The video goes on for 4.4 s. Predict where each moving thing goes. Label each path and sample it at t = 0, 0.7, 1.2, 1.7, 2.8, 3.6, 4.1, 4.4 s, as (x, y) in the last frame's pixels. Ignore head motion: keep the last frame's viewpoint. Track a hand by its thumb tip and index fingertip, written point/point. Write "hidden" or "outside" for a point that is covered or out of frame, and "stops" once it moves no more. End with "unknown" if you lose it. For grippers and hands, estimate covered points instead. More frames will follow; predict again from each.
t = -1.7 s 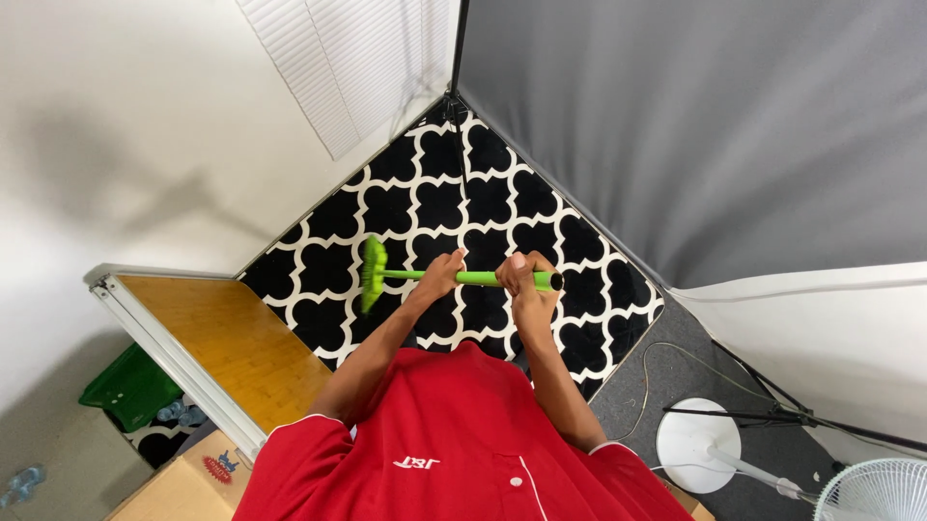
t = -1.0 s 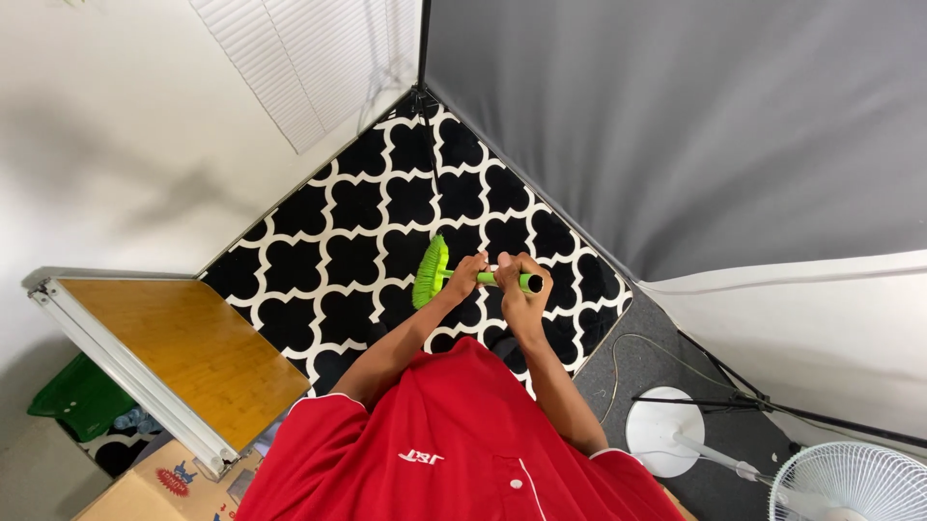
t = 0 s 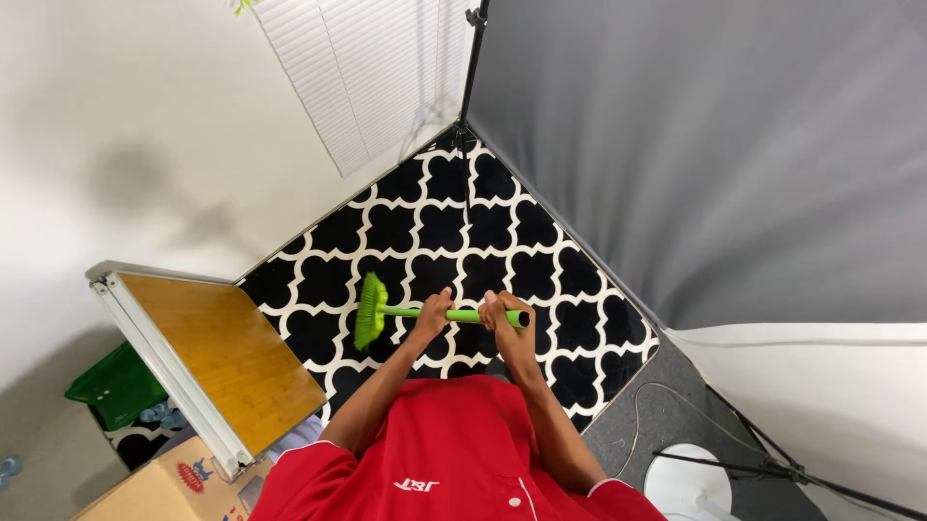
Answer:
green broom: (414, 313) (521, 335) (504, 335) (408, 331) (395, 307) (472, 304) (420, 316) (465, 329)
left hand: (451, 288)/(451, 307) (536, 298)/(545, 331) (526, 304)/(535, 333) (445, 300)/(448, 324) (437, 277)/(439, 302) (515, 284)/(513, 314) (465, 306)/(464, 312) (489, 306)/(494, 333)
right hand: (489, 293)/(497, 322) (579, 325)/(580, 341) (581, 343)/(581, 355) (508, 312)/(514, 343) (494, 291)/(503, 321) (573, 317)/(567, 339) (506, 308)/(512, 335) (497, 348)/(503, 346)

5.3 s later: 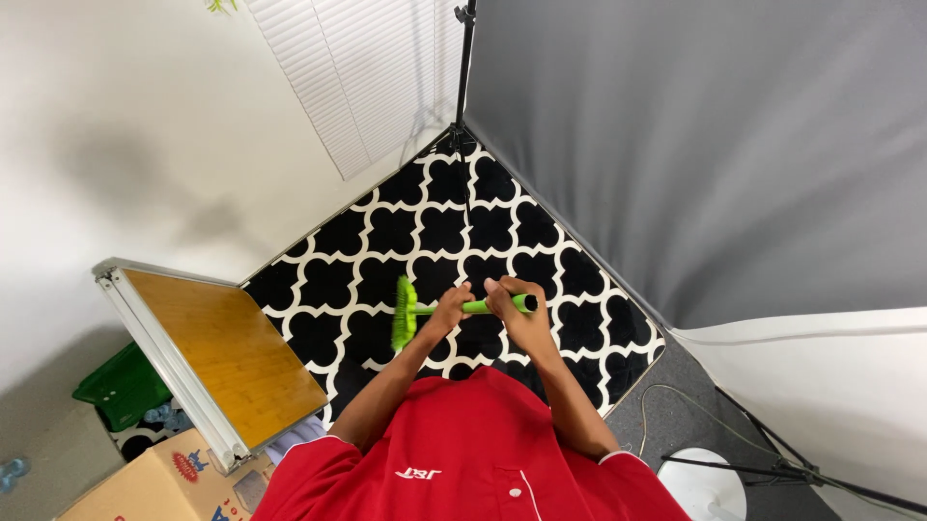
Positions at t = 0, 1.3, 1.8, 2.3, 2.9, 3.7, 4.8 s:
green broom: (429, 310) (404, 307) (428, 303) (358, 288) (455, 281) (478, 302) (414, 313)
left hand: (474, 295)/(471, 308) (452, 270)/(453, 305) (469, 273)/(478, 300) (404, 263)/(407, 276) (498, 262)/(503, 270) (563, 272)/(557, 267) (548, 310)/(529, 309)
right hand: (490, 282)/(502, 311) (472, 269)/(473, 293) (458, 272)/(462, 294) (441, 250)/(451, 277) (510, 241)/(515, 264) (526, 271)/(516, 262) (420, 299)/(428, 312)

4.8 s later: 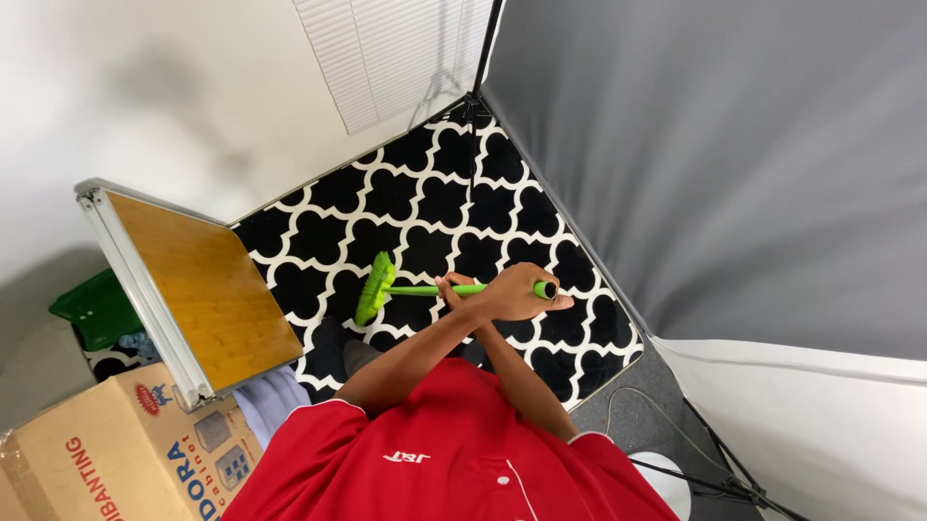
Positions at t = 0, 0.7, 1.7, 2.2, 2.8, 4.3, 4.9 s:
green broom: (432, 291) (529, 287) (423, 242) (503, 314) (462, 307) (498, 320) (469, 312)
left hand: (574, 309)/(552, 305) (565, 294)/(539, 303) (445, 253)/(425, 263) (511, 325)/(488, 337) (502, 331)/(487, 341) (537, 396)/(517, 390) (558, 382)/(534, 377)
right hand: (437, 277)/(443, 291) (522, 281)/(513, 284) (455, 265)/(457, 267) (499, 308)/(494, 319) (465, 309)/(462, 298) (485, 327)/(506, 341) (474, 320)/(483, 329)

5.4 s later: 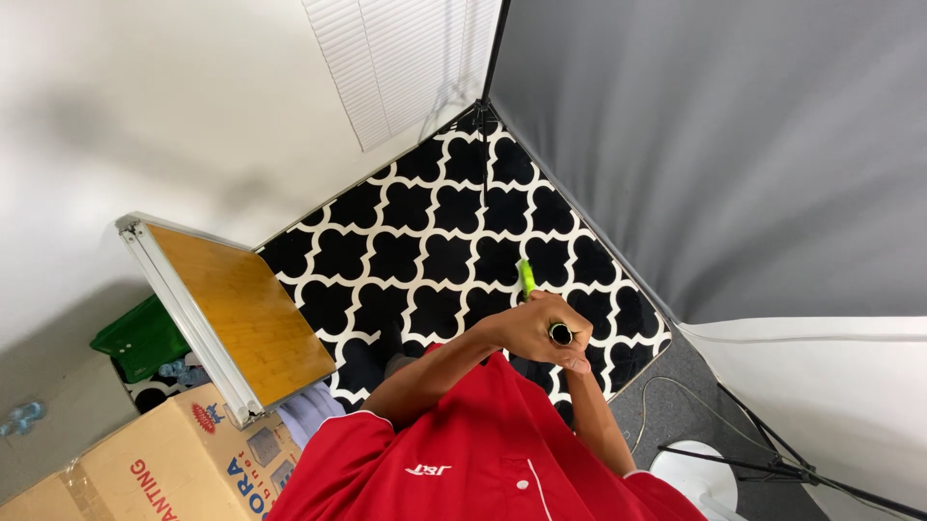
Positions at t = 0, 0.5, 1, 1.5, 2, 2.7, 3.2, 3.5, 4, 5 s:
green broom: (535, 300) (549, 294) (520, 266) (550, 287) (472, 248) (587, 291) (524, 255) (521, 261) (611, 287) (560, 271)
left hand: (586, 370)/(561, 355) (584, 302)/(551, 303) (606, 283)/(578, 290) (589, 288)/(559, 294) (580, 289)/(551, 289) (619, 303)/(588, 307) (635, 311)/(603, 313) (656, 359)/(619, 350) (656, 363)/(622, 351) (618, 341)/(596, 327)
right hand: (548, 323)/(534, 302) (558, 299)/(546, 305) (509, 269)/(524, 278) (543, 283)/(546, 283) (477, 260)/(489, 269) (565, 273)/(553, 281) (526, 253)/(526, 270) (519, 265)/(522, 281) (593, 300)/(598, 300) (555, 290)/(541, 286)

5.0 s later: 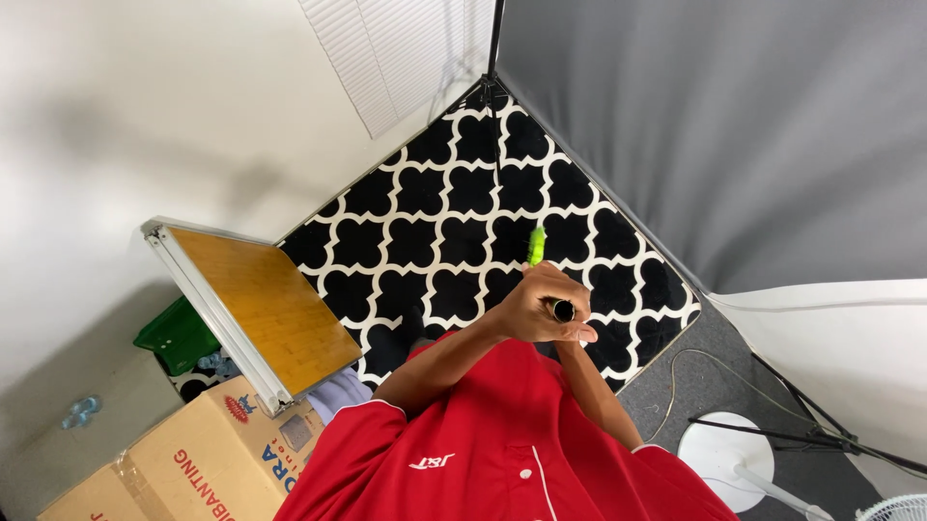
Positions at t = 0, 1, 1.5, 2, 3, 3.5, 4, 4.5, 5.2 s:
green broom: (539, 266) (476, 274) (472, 268) (533, 296) (491, 299) (493, 295) (451, 268) (486, 259) (479, 257)
left hand: (593, 339)/(572, 325) (447, 238)/(437, 250) (570, 274)/(546, 279) (607, 294)/(574, 285) (480, 282)/(458, 281) (491, 303)/(465, 306) (498, 301)/(485, 308) (490, 262)/(473, 267) (528, 276)/(504, 285)
right hand: (540, 284)/(527, 280) (466, 273)/(476, 281) (476, 253)/(487, 268) (537, 268)/(533, 256) (489, 292)/(492, 286) (478, 285)/(479, 289) (456, 264)/(464, 281) (485, 263)/(481, 265) (481, 265)/(486, 266)

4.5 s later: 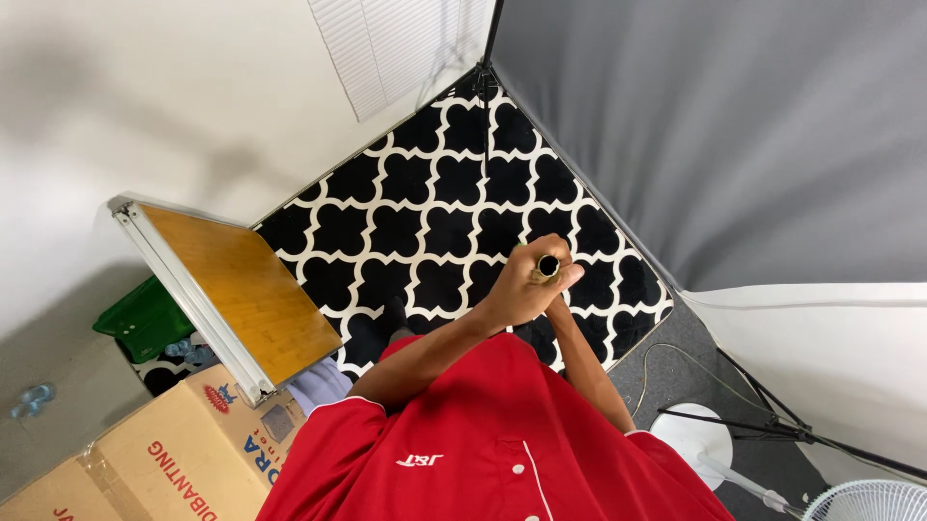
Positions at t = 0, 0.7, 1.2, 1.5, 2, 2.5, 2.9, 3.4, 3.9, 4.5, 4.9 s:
green broom: (546, 268) (530, 264) (527, 246) (459, 243) (525, 261) (530, 270) (520, 257) (577, 307) (524, 260) (580, 294) (501, 274)
left hand: (580, 276)/(561, 280) (602, 288)/(573, 295) (591, 265)/(565, 281) (610, 306)/(583, 306) (600, 290)/(574, 297) (633, 307)/(598, 314) (644, 303)/(617, 307) (634, 283)/(609, 301) (610, 287)/(587, 303) (644, 302)/(618, 314) (632, 313)/(600, 321)
right hand: (530, 268)/(524, 270) (520, 269)/(525, 270) (511, 254)/(508, 262) (462, 247)/(477, 259) (533, 265)/(521, 260) (524, 274)/(528, 272) (516, 265)/(525, 267) (571, 276)/(556, 272) (517, 274)/(518, 266) (571, 280)/(551, 269) (499, 275)/(509, 277)

